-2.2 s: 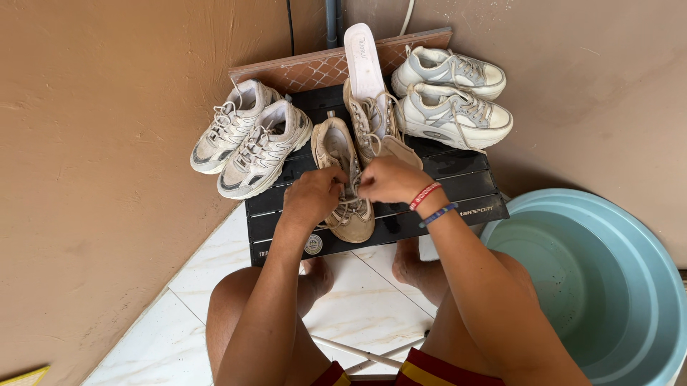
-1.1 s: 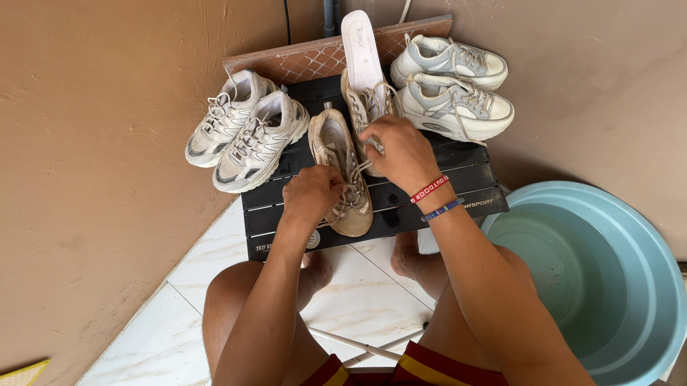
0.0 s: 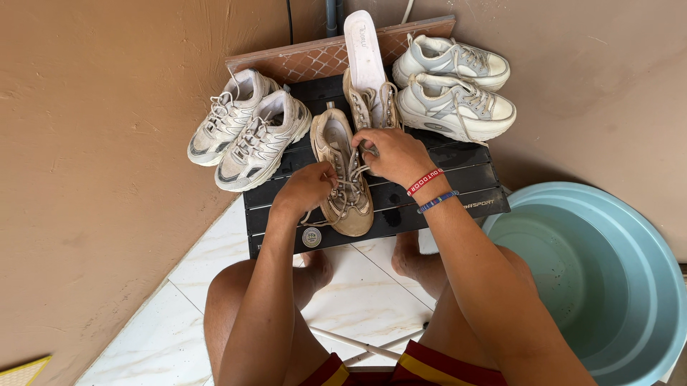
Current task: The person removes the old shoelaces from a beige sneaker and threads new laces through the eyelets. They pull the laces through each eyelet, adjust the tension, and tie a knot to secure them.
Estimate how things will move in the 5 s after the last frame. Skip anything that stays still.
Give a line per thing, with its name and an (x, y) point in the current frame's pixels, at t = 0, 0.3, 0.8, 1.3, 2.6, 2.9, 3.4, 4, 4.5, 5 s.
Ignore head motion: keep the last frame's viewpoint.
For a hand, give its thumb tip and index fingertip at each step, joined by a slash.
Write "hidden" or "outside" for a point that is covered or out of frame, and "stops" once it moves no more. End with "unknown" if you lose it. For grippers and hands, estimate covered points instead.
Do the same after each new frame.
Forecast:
left hand: (329, 183)/(335, 185) (336, 185)/(342, 187) (342, 198)/(346, 197) (336, 188)/(331, 195) (353, 220)/(349, 221) (352, 221)/(349, 219) (349, 201)/(350, 201) (318, 168)/(324, 163) (246, 106)/(244, 100) (284, 129)/(290, 124)
right hand: (366, 154)/(356, 146) (357, 157)/(356, 148) (356, 156)/(359, 148) (358, 155)/(360, 146) (356, 157)/(357, 149) (356, 158)/(358, 150) (354, 158)/(357, 150) (355, 159)/(356, 149) (360, 150)/(358, 144) (437, 89)/(437, 83)

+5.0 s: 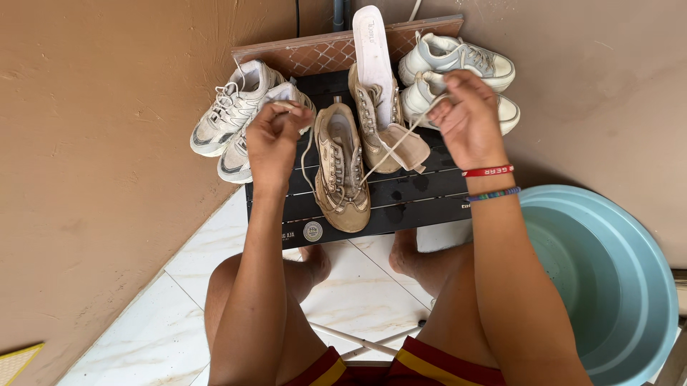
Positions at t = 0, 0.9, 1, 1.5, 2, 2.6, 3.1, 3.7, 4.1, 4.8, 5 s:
beige shoelace: (350, 195) (344, 197) (344, 197) (344, 197) (344, 197) (334, 197) (329, 183) (331, 193) stops
left hand: (292, 121)/(299, 115) (344, 157)/(313, 146) (342, 157)/(311, 143) (316, 158)/(311, 143) (330, 150)/(316, 142) (317, 191)/(319, 193) (313, 177)/(308, 175) (323, 189)/(329, 186) (325, 194)/(333, 186) (317, 188)/(326, 180) (318, 186)/(327, 179)
right hand: (448, 85)/(448, 79) (355, 175)/(366, 178) (348, 170)/(360, 174) (366, 156)/(372, 170) (360, 153)/(368, 154) (354, 192)/(348, 194) (347, 188)/(334, 169) (344, 189)/(343, 190) (343, 192)/(344, 192) (336, 190)/(343, 194) (342, 199)/(347, 202)

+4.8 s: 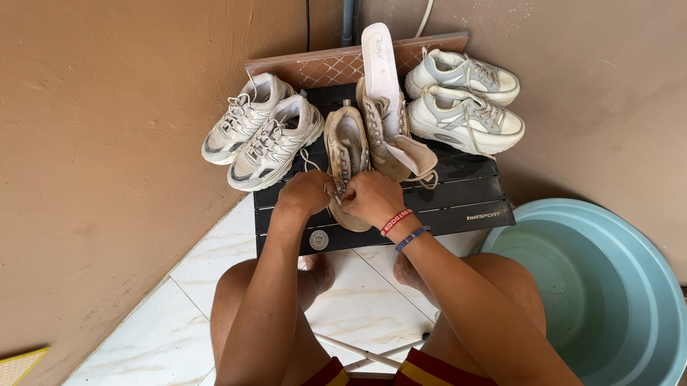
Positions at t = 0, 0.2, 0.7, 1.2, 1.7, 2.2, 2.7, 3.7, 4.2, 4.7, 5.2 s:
beige shoelace: (339, 197) (338, 198) (340, 194) (345, 201) (356, 205) (357, 206) (355, 210) (366, 226) (363, 220) (361, 238) (358, 230)
left hand: (324, 197)/(333, 190) (325, 195)/(333, 189) (323, 192)/(334, 188) (331, 195)/(330, 192) (348, 211)/(349, 208) (355, 224)/(354, 215) (339, 199)/(341, 208) (353, 233)/(357, 236) (333, 211)/(341, 219) (336, 209)/(339, 210) (346, 225)/(349, 228)
right hand: (343, 199)/(349, 204) (349, 208)/(353, 212) (345, 195)/(352, 202) (349, 226)/(354, 228) (364, 201)/(364, 202) (353, 196)/(363, 210) (354, 208)/(357, 211) (357, 199)/(356, 208) (355, 210)/(357, 213) (348, 235)/(350, 238) (352, 194)/(356, 210)

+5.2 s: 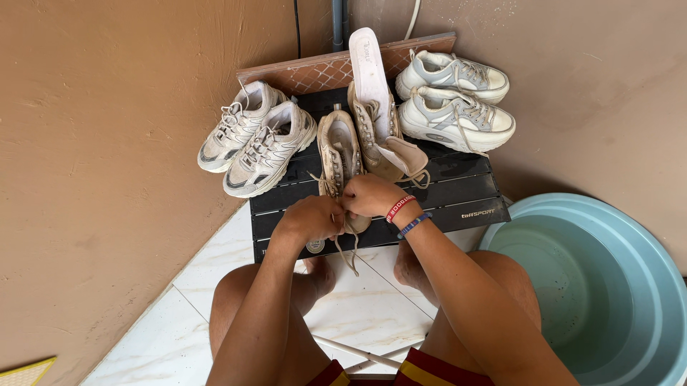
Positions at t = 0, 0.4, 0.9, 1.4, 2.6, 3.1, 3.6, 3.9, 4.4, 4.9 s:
beige shoelace: (347, 234) (350, 255) (349, 242) (347, 246) (341, 238) (341, 235) (341, 233) (341, 234) (341, 227) (340, 224)
left hand: (339, 229)/(343, 232) (352, 246)/(349, 248) (324, 207)/(325, 217) (331, 217)/(330, 219) (329, 224)/(329, 227) (327, 200)/(328, 202) (334, 198)/(330, 201) (334, 200)/(330, 201) (329, 201)/(331, 200) (327, 203)/(333, 200)
right hand: (344, 199)/(349, 214) (345, 212)/(357, 224) (338, 234)/(345, 240) (337, 239)/(343, 245) (336, 209)/(337, 212) (333, 214)/(338, 214) (337, 212)/(338, 212) (344, 201)/(341, 199) (341, 193)/(339, 193) (344, 187)/(341, 186)

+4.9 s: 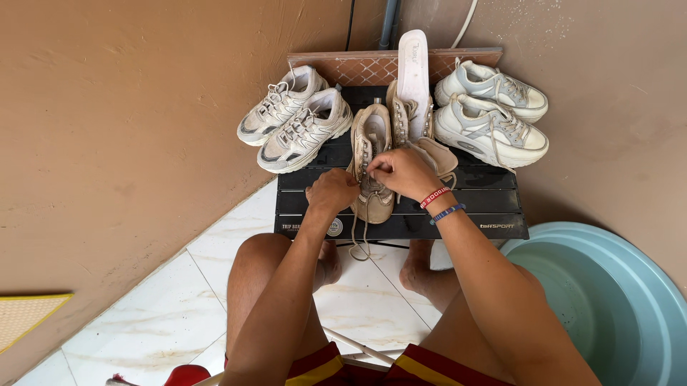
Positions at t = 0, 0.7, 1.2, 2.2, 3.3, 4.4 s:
beige shoelace: (362, 208) (359, 198) (366, 185) (379, 147) (386, 191) (384, 205)
left hand: (352, 187)/(357, 186) (346, 190)/(350, 192) (363, 172)/(370, 174) (364, 166)/(370, 166) (361, 195)/(359, 197) (344, 191)/(341, 192)
right hand: (372, 172)/(369, 171) (375, 176)/(366, 173) (379, 169)/(369, 163) (431, 100)/(429, 106) (406, 167)/(398, 164) (389, 198)/(382, 194)

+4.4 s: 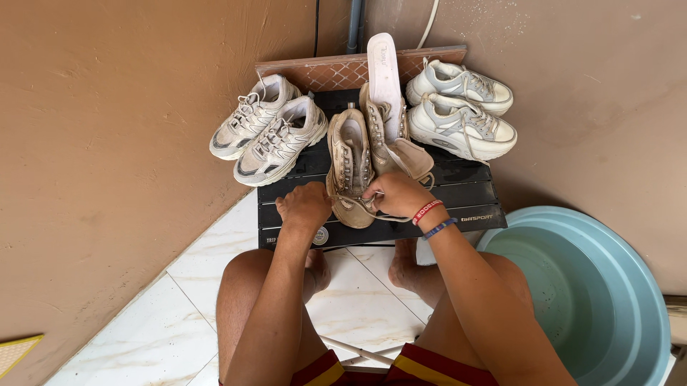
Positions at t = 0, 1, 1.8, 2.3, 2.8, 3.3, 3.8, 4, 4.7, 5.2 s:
beige shoelace: (369, 210) (374, 211) (376, 193) (376, 194) (371, 199) (374, 189) (376, 207) stops
left hand: (328, 199)/(325, 200) (366, 186)/(364, 189) (373, 199)/(370, 200) (374, 201)/(371, 201) (363, 197)/(364, 196) (375, 211)/(373, 210) (368, 201)/(369, 205) (371, 198)/(368, 203) (377, 213)/(372, 211) (368, 200)/(369, 202)
right hand: (374, 203)/(366, 199) (375, 222)/(369, 208) (382, 194)/(379, 203) (377, 194)/(375, 200) (371, 219)/(370, 222) (378, 197)/(378, 203) (379, 213)/(378, 213) (377, 220)/(378, 221) (380, 201)/(380, 206) (380, 207)/(377, 208)

